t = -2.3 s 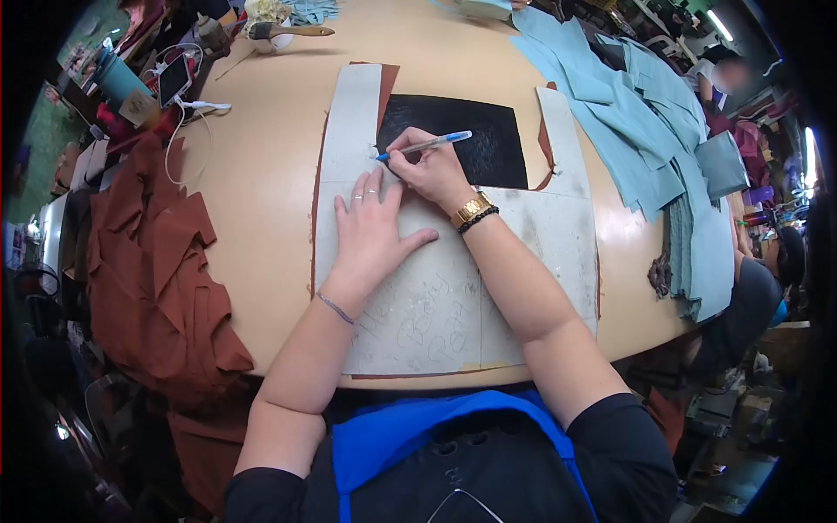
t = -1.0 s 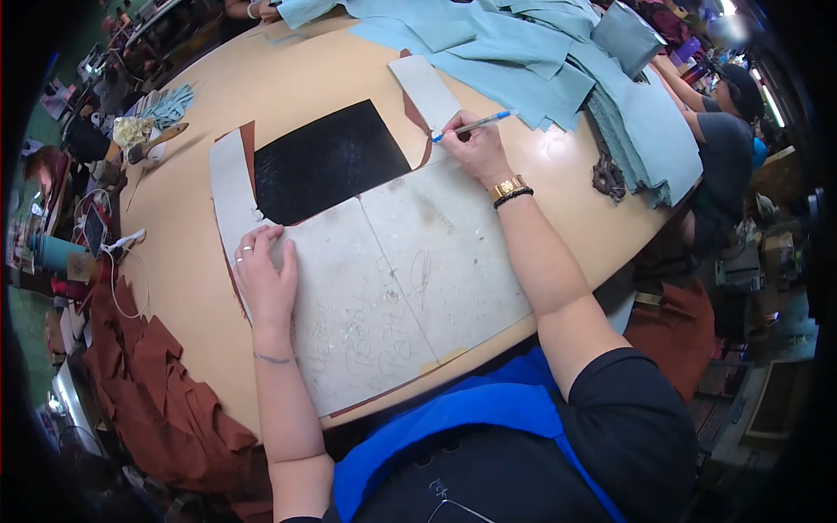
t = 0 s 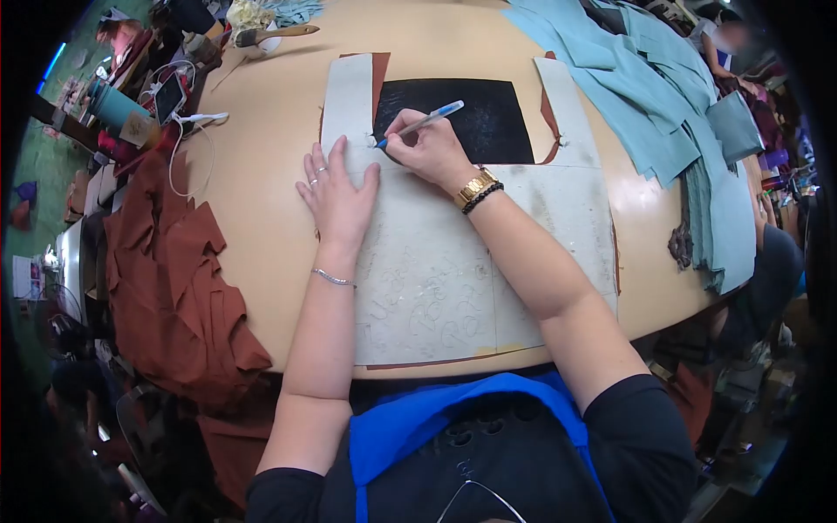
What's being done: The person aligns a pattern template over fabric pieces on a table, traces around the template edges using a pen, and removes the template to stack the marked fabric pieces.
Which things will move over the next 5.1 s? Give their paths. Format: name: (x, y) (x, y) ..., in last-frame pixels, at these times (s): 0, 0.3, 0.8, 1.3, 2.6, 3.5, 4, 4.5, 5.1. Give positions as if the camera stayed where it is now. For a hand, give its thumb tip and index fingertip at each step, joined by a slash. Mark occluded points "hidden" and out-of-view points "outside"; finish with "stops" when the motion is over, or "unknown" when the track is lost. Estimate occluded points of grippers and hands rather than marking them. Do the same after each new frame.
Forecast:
blue ballpoint pen: (420, 124) (420, 126) (431, 119) (419, 126) (532, 155) (656, 244) (738, 296) (605, 248) (596, 246)
gray cardboard pattern template: (471, 255) (471, 253) (473, 255) (475, 255) (481, 253) (490, 255) (677, 167) (684, 191) (684, 191)
rust-brown fabric piece: (381, 71) (381, 71) (381, 71) (381, 71) (381, 71) (381, 71) (472, 242) (209, 371) (263, 473)
left hand: (374, 168)/(339, 140) (371, 167)/(331, 135) (294, 172)/(333, 183) (298, 170)/(335, 183) (301, 162)/(338, 170) (383, 221)/(315, 176) (361, 213)/(331, 198) (146, 435)/(142, 423) (182, 424)/(172, 422)
right hand: (389, 141)/(393, 138) (391, 140)/(396, 140) (395, 130)/(397, 133) (387, 140)/(388, 140) (509, 132)/(496, 129) (631, 230)/(631, 209) (744, 264)/(750, 264) (585, 235)/(590, 209) (576, 236)/(582, 211)

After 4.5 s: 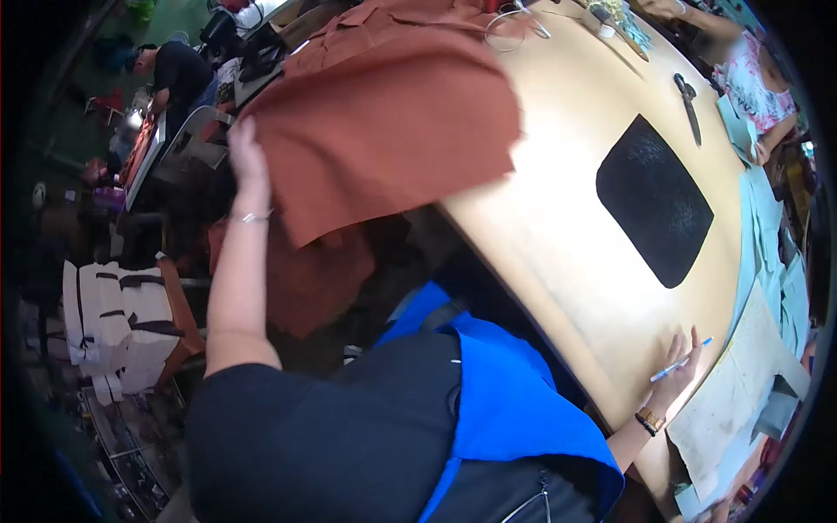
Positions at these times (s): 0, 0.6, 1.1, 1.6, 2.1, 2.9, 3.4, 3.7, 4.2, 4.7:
blue ballpoint pen: (680, 361) (676, 354) (677, 356) (687, 366) (640, 335) (810, 247) (729, 335) (669, 372) (671, 453) (695, 328)
rust-brown fabric piece: (386, 137) (306, 245) (348, 222) stops
rust-brown fabric piece: hidden hidden (496, 76) (584, 207) (609, 220) (745, 202) (720, 222) (675, 259) (641, 295) (637, 300)
left hand: (245, 120)/(249, 113) (281, 149)/(271, 141) (585, 99)/(575, 100) (532, 283)/(547, 266) (556, 272)/(577, 272) (713, 29)/(718, 31) (625, 160)/(635, 163) (572, 229)/(582, 227) (565, 241)/(570, 223) (653, 277)/(668, 254)
right hand: (679, 339)/(694, 329) (673, 336)/(688, 325) (677, 336)/(691, 329) (688, 341)/(703, 339) (631, 320)/(638, 308) unknown

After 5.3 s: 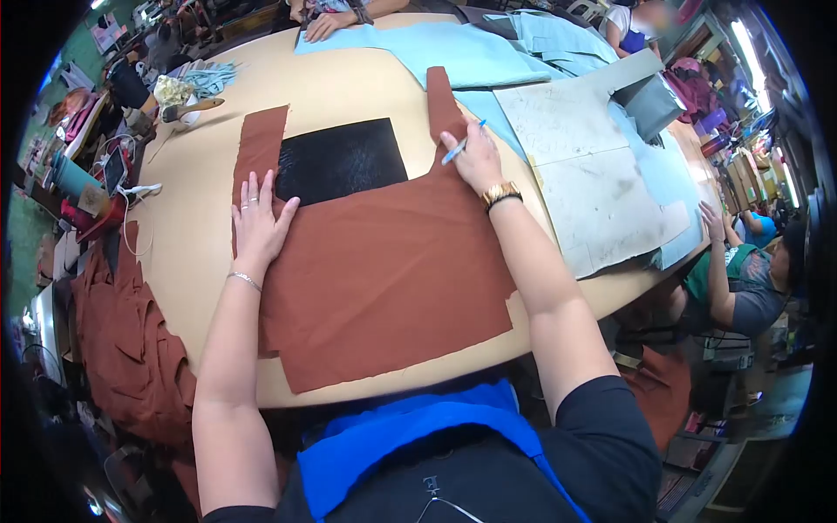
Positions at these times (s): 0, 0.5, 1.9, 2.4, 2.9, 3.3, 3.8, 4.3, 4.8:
blue ballpoint pen: (462, 144) (459, 102) (495, 224) (434, 161) (432, 156) (432, 156) (431, 154) (431, 150) (442, 129)
left hand: (296, 201)/(269, 172) (296, 200)/(270, 174) (406, 351)/(381, 293) (401, 359)/(380, 299) unknown
right hand: (442, 137)/(463, 115) (451, 90)/(462, 87) (479, 217)/(485, 192) (417, 162)/(429, 144) (414, 161)/(425, 137) (415, 161)/(427, 138) (413, 159)/(428, 140) (411, 161)/(432, 141) (423, 120)/(439, 114)

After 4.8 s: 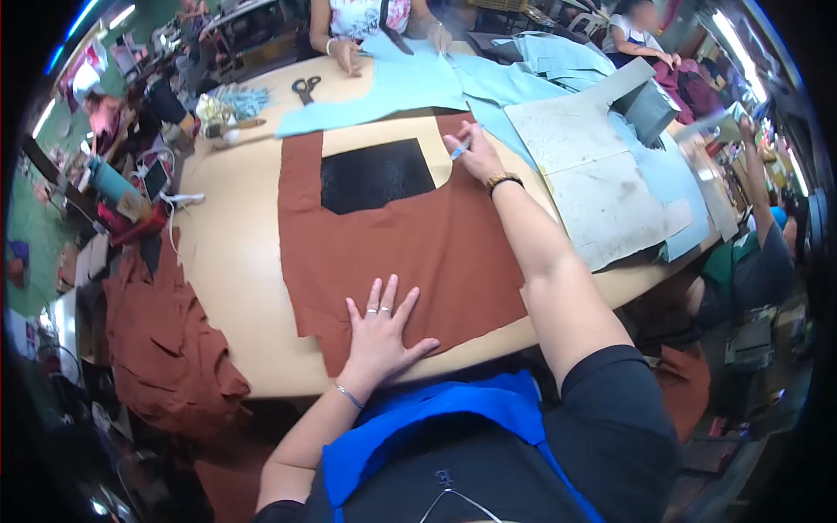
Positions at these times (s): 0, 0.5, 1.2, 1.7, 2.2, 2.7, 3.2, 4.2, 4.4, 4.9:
blue ballpoint pen: (463, 146) (634, 244) (710, 226) (646, 199) (534, 249) (529, 246) (523, 239) (537, 245) (548, 227) (445, 196)
gray cardboard pattern template: (591, 177) (588, 177) (637, 154) (445, 243) (402, 275) (403, 272) (401, 267) (394, 275) (401, 272) (401, 272)
rust-brown fabric piece: (405, 268) (313, 150) stops
left hand: (434, 345)/(413, 291) (366, 347)/(336, 303) (358, 332)/(323, 294) (316, 256)/(337, 236) (292, 297)/(282, 283) (295, 301)/(274, 279) (294, 298)/(274, 280) (289, 300)/(275, 282) (305, 274)/(286, 249) (373, 236)/(366, 206)
right hand: (446, 139)/(459, 133) (630, 227)/(646, 232) (681, 158)/(684, 145) (591, 163)/(567, 132) (502, 240)/(511, 215) (500, 246)/(519, 221) (498, 244)/(516, 220) (513, 238)/(519, 225) (522, 199)/(517, 196) (421, 202)/(419, 195)

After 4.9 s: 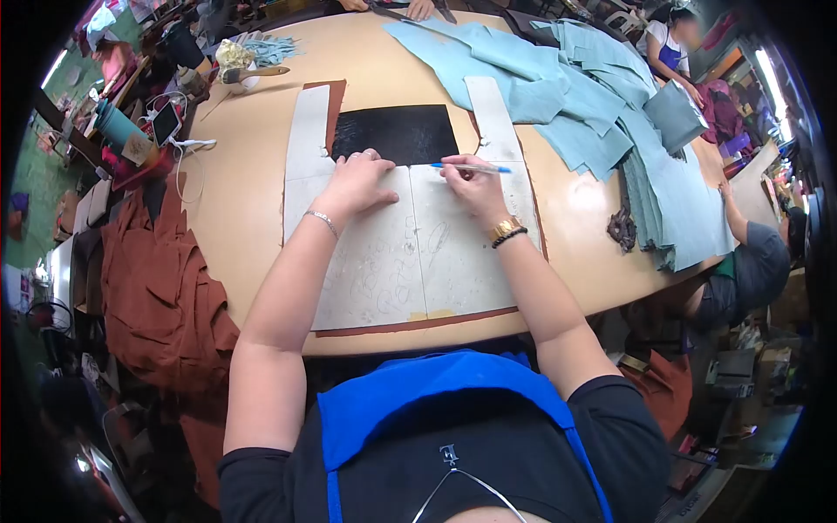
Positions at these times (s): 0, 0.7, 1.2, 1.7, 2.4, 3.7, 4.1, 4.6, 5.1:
blue ballpoint pen: (471, 167) (442, 166) (393, 139) (355, 140) (518, 142) (554, 216) (603, 235) (634, 225) (527, 221)
gray cardboard pattern template: (416, 238) (416, 241) (412, 237) (410, 237) (412, 239) (423, 249) (446, 235) (588, 151) (591, 166)
rust-brown fabric piece: (336, 102) (336, 102) (336, 102) (336, 102) (336, 102) (336, 102) (336, 102) (344, 240) (177, 436)
left hand: (391, 198)/(387, 166) (389, 201)/(378, 178) (381, 203)/(353, 175) (381, 204)/(347, 172) (382, 205)/(356, 176) (346, 240)/(301, 195) (327, 220)/(280, 200) (242, 240)/(235, 228) (187, 500)/(181, 502)
right hand: (445, 169)/(444, 162) (418, 166)/(421, 167) (365, 148)/(366, 147) (333, 151)/(335, 150) (495, 139)/(496, 141) (533, 198)/(537, 190) (568, 199)/(574, 187) (627, 192)/(648, 181) (510, 212)/(513, 189)

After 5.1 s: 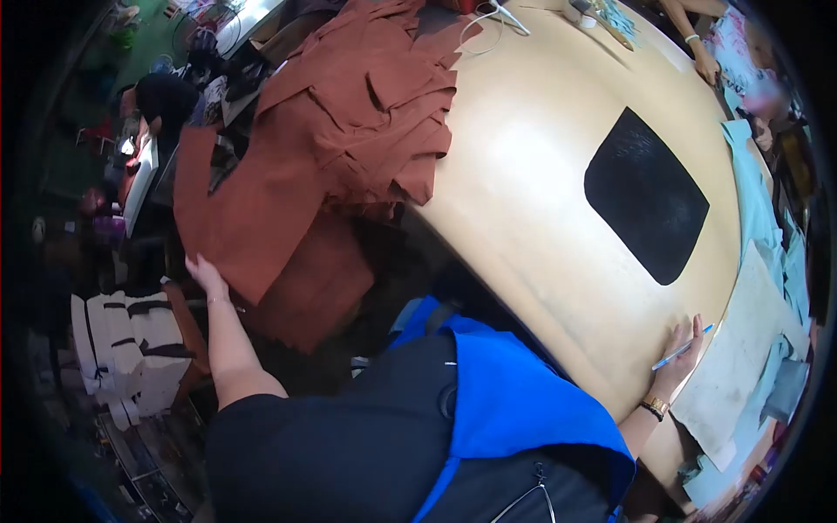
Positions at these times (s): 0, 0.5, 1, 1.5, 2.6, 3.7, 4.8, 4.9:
blue ballpoint pen: (681, 348) (679, 347) (682, 347) (689, 357) (766, 367) (654, 396) hidden hidden
gray cardboard pattern template: (735, 360) (735, 360) (735, 360) (735, 360) (735, 360) (735, 360) (768, 392) (785, 392)
rust-brown fabric piece: (255, 203) (320, 279) stops
rust-brown fabric piece: hidden (373, 91) (455, 82) (605, 216) (669, 316) (650, 274) (637, 272) (637, 272)
left hand: (197, 251)/(189, 247) (363, 121)/(344, 113) (576, 135)/(578, 141) (536, 264)/(560, 233) (599, 119)/(597, 116) (541, 259)/(553, 259) (555, 316)/(556, 304) (563, 305)/(564, 295)
right hand: (680, 329)/(697, 317) (678, 331)/(692, 318) (680, 331)/(696, 322) (693, 333)/(707, 329) (767, 331)/(769, 315) (656, 389)/(663, 383) unknown

